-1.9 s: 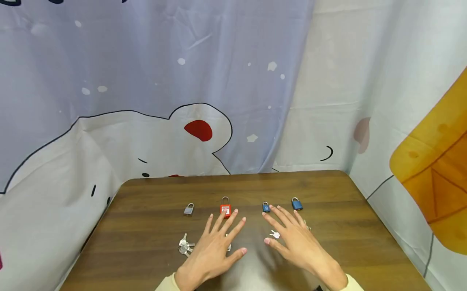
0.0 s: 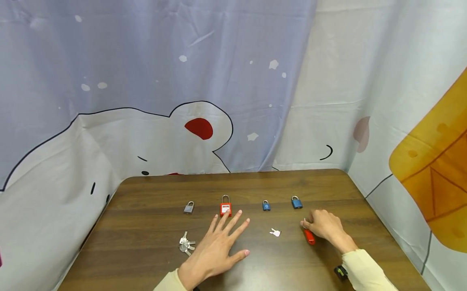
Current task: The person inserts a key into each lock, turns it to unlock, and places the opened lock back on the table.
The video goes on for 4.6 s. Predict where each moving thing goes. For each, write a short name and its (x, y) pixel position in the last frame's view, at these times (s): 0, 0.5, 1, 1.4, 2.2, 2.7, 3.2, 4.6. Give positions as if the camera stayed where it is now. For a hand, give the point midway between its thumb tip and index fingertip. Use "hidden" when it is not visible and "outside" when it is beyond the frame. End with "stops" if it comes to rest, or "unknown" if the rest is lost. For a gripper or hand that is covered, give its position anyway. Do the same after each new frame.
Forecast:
key with red tag: (308, 233) (309, 233) (309, 234) (310, 231) (309, 213) (305, 210) (294, 209) (275, 226)
right hand: (303, 222) (303, 224) (302, 226) (302, 219) (303, 204) (300, 202) (291, 207) (272, 222)

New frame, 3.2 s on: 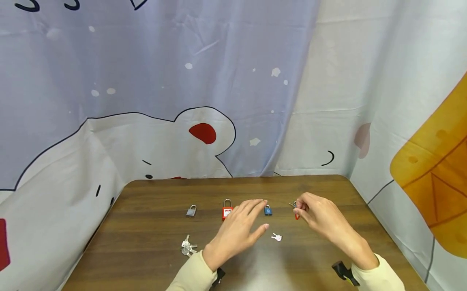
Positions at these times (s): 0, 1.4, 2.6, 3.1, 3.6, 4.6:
key with red tag: (296, 211) (276, 227) (271, 224) (274, 227) (280, 228) (302, 223)
left hand: (265, 211) (268, 219) (259, 212) (262, 216) (259, 210) (291, 207)
right hand: (292, 209) (273, 224) (266, 222) (272, 227) (275, 226) (298, 221)

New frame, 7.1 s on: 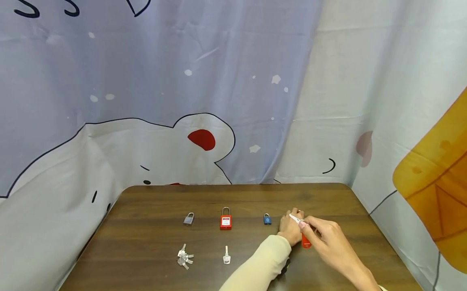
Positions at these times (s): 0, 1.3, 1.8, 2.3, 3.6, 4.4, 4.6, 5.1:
larger blue padlock: hidden hidden hidden hidden (278, 189) (258, 191) (253, 192) (244, 193)
key with red tag: (303, 230) (300, 230) (300, 230) (296, 228) (296, 224) (289, 222) (286, 221) (271, 220)
left hand: (300, 219) (299, 222) (300, 223) (304, 215) (278, 190) (259, 190) (253, 190) (243, 191)
right hand: (299, 229) (297, 229) (296, 229) (295, 225) (290, 220) (283, 216) (279, 214) (265, 215)

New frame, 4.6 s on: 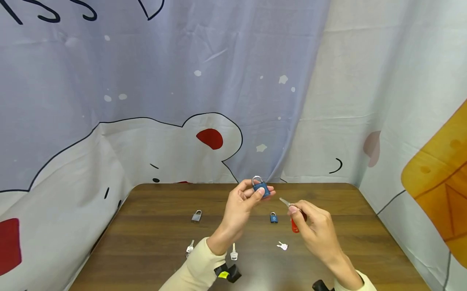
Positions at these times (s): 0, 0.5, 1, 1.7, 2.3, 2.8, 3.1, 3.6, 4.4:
larger blue padlock: (260, 188) (251, 190) (248, 192) (249, 193) (250, 193) (250, 194) (250, 196) stops
key with red tag: (293, 217) (278, 216) (268, 215) (267, 214) (265, 208) (265, 209) (264, 211) (265, 212) (266, 217)
left hand: (261, 187) (250, 187) (246, 188) (247, 190) (249, 191) (249, 191) (249, 193) stops
right hand: (286, 210) (273, 211) (263, 211) (262, 212) (262, 212) (262, 211) (264, 212) (264, 212) (261, 219)

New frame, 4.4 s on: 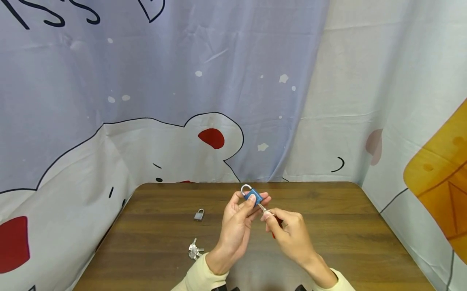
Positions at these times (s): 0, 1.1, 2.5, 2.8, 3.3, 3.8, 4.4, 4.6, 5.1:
larger blue padlock: (252, 196) (257, 199) (265, 211) (264, 210) (260, 205) stops
key with red tag: (266, 215) (278, 232) (279, 239) (277, 239) (267, 229) (265, 219) stops
left hand: (251, 193) (255, 196) (265, 209) (264, 207) (260, 202) (256, 202) stops
right hand: (261, 217) (270, 223) (267, 220) (265, 221) (261, 222) (259, 218) stops

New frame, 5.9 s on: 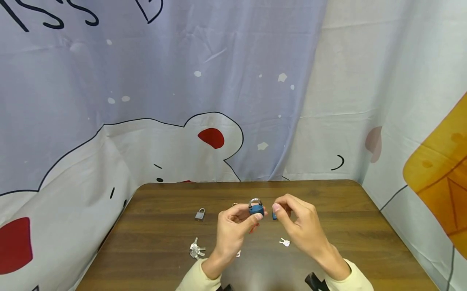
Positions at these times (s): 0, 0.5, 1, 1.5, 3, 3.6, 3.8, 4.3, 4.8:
larger blue padlock: (256, 209) (258, 218) (261, 218) (262, 221) (283, 209) (296, 211) (299, 213) (305, 212) (304, 214)
key with red tag: (259, 228) (257, 235) (260, 229) hidden (279, 228) (301, 226) (304, 229) hidden hidden
left hand: (258, 209) (259, 215) (259, 217) (257, 216) (281, 206) (294, 211) (297, 214) stops
right hand: (270, 206) (263, 211) (267, 212) (273, 219) (290, 217) (292, 226) (292, 226) (293, 228) (294, 230)

